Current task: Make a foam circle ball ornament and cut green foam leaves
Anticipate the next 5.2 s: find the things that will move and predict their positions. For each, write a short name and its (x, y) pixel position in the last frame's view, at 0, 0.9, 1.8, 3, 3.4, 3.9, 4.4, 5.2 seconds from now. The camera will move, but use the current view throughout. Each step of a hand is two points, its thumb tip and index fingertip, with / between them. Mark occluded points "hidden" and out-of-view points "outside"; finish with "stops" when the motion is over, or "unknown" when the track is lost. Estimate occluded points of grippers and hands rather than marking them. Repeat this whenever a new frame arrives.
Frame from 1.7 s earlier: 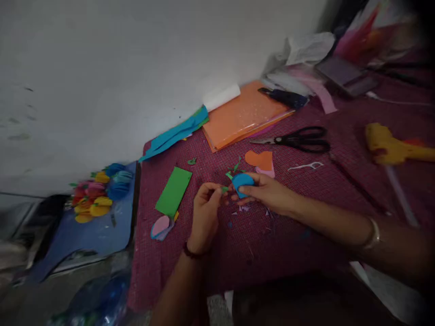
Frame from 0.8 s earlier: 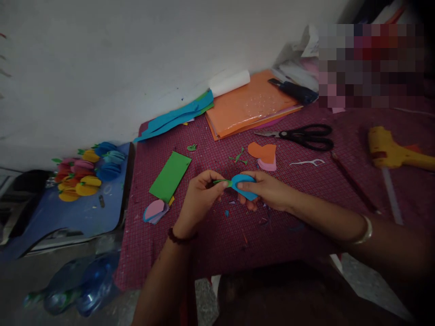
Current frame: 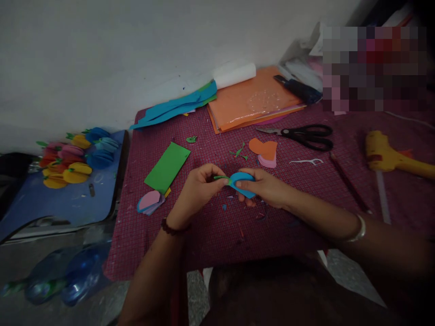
blue folded foam ornament: (242, 183) (240, 187) (250, 177) (237, 172) (239, 172) (235, 168) (235, 166) (231, 171)
green foam leaf: (222, 178) (221, 180) (235, 158) (220, 166) (223, 169) (226, 152) (230, 148) (211, 159)
left hand: (231, 181)/(225, 181) (231, 185)/(227, 181) (234, 178)/(233, 170) (242, 179)/(232, 165) (243, 181)/(230, 167) (231, 173)/(225, 173) (225, 168)/(221, 168) (228, 170)/(228, 174)
right hand: (232, 185)/(237, 186) (231, 191)/(236, 191) (245, 159)/(244, 183) (241, 170)/(237, 169) (244, 170)/(244, 172) (244, 165)/(249, 165) (245, 163)/(249, 164) (246, 163)/(239, 175)

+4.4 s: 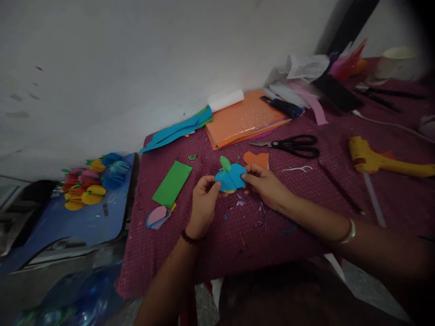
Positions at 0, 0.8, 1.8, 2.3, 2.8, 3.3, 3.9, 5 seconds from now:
blue folded foam ornament: (231, 178) (227, 184) (233, 190) (235, 188) (235, 189) (231, 186) (201, 175) (222, 195)
green foam leaf: (225, 163) (209, 174) (225, 176) (237, 212) (242, 213) (223, 180) (187, 169) (209, 176)
orange folded foam piece: (249, 158) (249, 158) (252, 158) (252, 157) (249, 157) (247, 156) (233, 180) (237, 173)
left hand: (222, 181)/(219, 181) (224, 182)/(225, 186) (232, 190)/(227, 194) (229, 196)/(235, 195) (226, 198)/(238, 199) (228, 191)/(229, 191) (199, 173)/(196, 178) (221, 190)/(223, 194)
right hand: (239, 175)/(243, 176) (239, 175)/(235, 186) (252, 165)/(252, 156) (252, 160)/(251, 152) (250, 157)/(249, 154) (250, 159)/(248, 152) (240, 176)/(237, 176) (240, 175)/(246, 178)

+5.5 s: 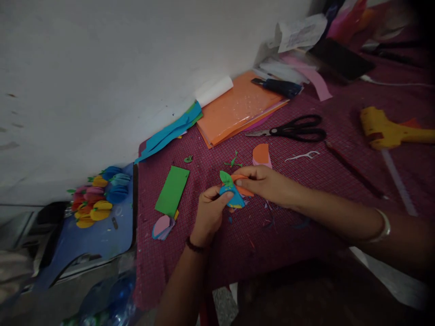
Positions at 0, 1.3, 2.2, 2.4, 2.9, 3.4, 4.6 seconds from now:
blue folded foam ornament: (232, 197) (226, 191) (212, 187) (214, 187) (219, 183) (221, 183) (230, 180)
green foam leaf: (226, 178) (207, 179) (224, 211) (225, 209) (203, 174) (205, 182) (216, 188)
orange folded foam piece: (242, 185) (235, 174) (249, 171) (252, 172) (248, 168) (237, 186) (235, 188)
left hand: (233, 192)/(232, 197) (228, 188)/(224, 188) (204, 199)/(213, 191) (207, 196)/(213, 189) (216, 184)/(224, 186) (227, 187)/(228, 184) (238, 192)/(241, 186)
right hand: (235, 184)/(229, 189) (239, 184)/(248, 184) (248, 177)/(258, 168) (248, 181)/(260, 171) (248, 172)/(252, 166) (240, 182)/(241, 179) (240, 179)/(245, 185)

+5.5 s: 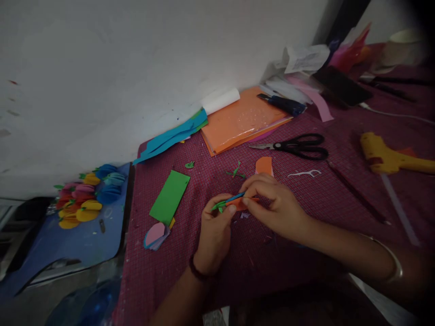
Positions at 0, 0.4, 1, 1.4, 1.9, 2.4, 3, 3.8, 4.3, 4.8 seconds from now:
blue folded foam ornament: (235, 197) (234, 198) (233, 192) (233, 192) (231, 192) (231, 192) (232, 190) (236, 195) (237, 184) (238, 183)
orange folded foam piece: (238, 204) (238, 204) (235, 199) (237, 198) (236, 196) (236, 197) (237, 196) (234, 203) (232, 192) (235, 192)
yellow hot glue gun: (385, 157) (385, 157) (385, 157) (385, 157) (385, 157) (385, 157) (385, 157) (385, 157) (363, 157) (334, 158)
left hand: (236, 207)/(229, 198) (234, 204)/(228, 198) (225, 201)/(221, 201) (227, 203)/(221, 203) (227, 201)/(221, 201) (229, 199)/(222, 201) (226, 199)/(221, 200) (223, 198)/(222, 200) (228, 200)/(222, 202) (229, 201)/(225, 200)
right hand: (246, 197)/(248, 206) (246, 197)/(247, 206) (247, 195)/(247, 198) (245, 191)/(251, 194) (246, 189)/(250, 188) (244, 187)/(247, 189) (245, 188)/(249, 191) (328, 189)/(315, 185) unknown

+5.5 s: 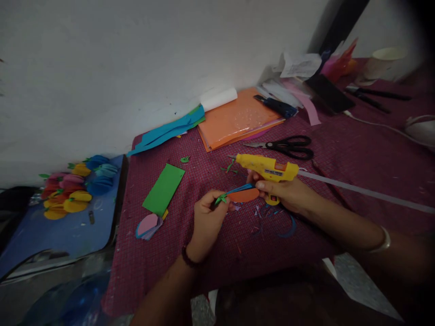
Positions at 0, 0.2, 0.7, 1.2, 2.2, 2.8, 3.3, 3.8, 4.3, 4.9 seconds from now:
blue folded foam ornament: (241, 188) (241, 191) (243, 189) (231, 184) (224, 177) (222, 183) (224, 182) (225, 179) (222, 177) (219, 173)
green foam leaf: (221, 199) (222, 201) (223, 202) (219, 202) (211, 197) (205, 193) (207, 193) (208, 196) (206, 195) (203, 192)
orange folded foam piece: (243, 195) (243, 196) (243, 197) (236, 191) (222, 190) (224, 189) (224, 190) (224, 190) (223, 189) (215, 183)
yellow hot glue gun: (269, 170) (271, 171) (269, 173) (279, 192) (272, 211) (273, 186) (272, 202) (273, 199) (273, 199) (279, 198)
left hand: (228, 199)/(230, 199) (228, 200)/(232, 203) (234, 199)/(233, 200) (234, 199)/(225, 201) (224, 195)/(219, 197) (216, 193)/(213, 195) (219, 192)/(219, 193) (221, 195)/(219, 196) (219, 195)/(214, 194) (214, 191)/(207, 191)
right hand: (252, 184)/(251, 180) (254, 187)/(254, 182) (253, 192)/(252, 181) (258, 195)/(263, 189) (260, 207)/(255, 206) (261, 204)/(256, 200) (259, 206)/(264, 206) (259, 203)/(265, 202) (260, 202)/(266, 203) (261, 200)/(270, 202)

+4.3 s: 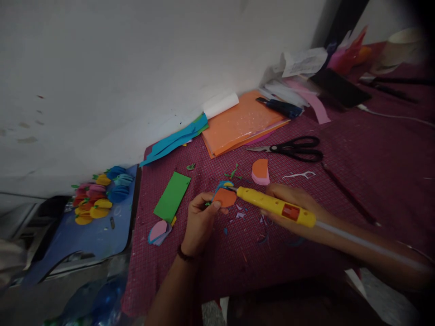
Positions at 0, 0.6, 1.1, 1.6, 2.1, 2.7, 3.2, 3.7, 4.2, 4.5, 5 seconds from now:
blue folded foam ornament: (224, 186) (220, 182) (237, 195) (240, 202) (239, 205) (237, 200) (234, 196) (236, 201) (236, 223) (236, 218) (237, 202)
green foam leaf: (209, 204) (205, 201) (218, 208) (224, 214) (220, 216) (220, 214) (217, 212) (222, 216) (225, 236) (227, 236) hidden
orange folded foam piece: (225, 197) (216, 192) (238, 201) (241, 204) (244, 208) (240, 207) (237, 207) (241, 206) (240, 223) hidden hidden
yellow hot glue gun: (277, 206) (282, 206) (288, 181) (337, 155) (310, 153) stops
left hand: (221, 203)/(216, 202) (215, 200)/(210, 199) (230, 206)/(230, 210) (231, 210)/(231, 214) (229, 211)/(229, 213) (229, 209)/(228, 213) (231, 207)/(229, 212) (235, 211)/(233, 219) (225, 204)/(244, 210) (238, 214)/(240, 203) (239, 214)/(233, 195)
right hand: (263, 210)/(270, 210) (264, 208)/(273, 210) (268, 187)/(272, 180) (331, 164)/(337, 155) (278, 188)/(266, 167) (243, 202)/(240, 190) (247, 199)/(247, 200) (244, 193)/(249, 194) (246, 215)/(243, 214) (248, 213)/(238, 212) (244, 204)/(250, 204)

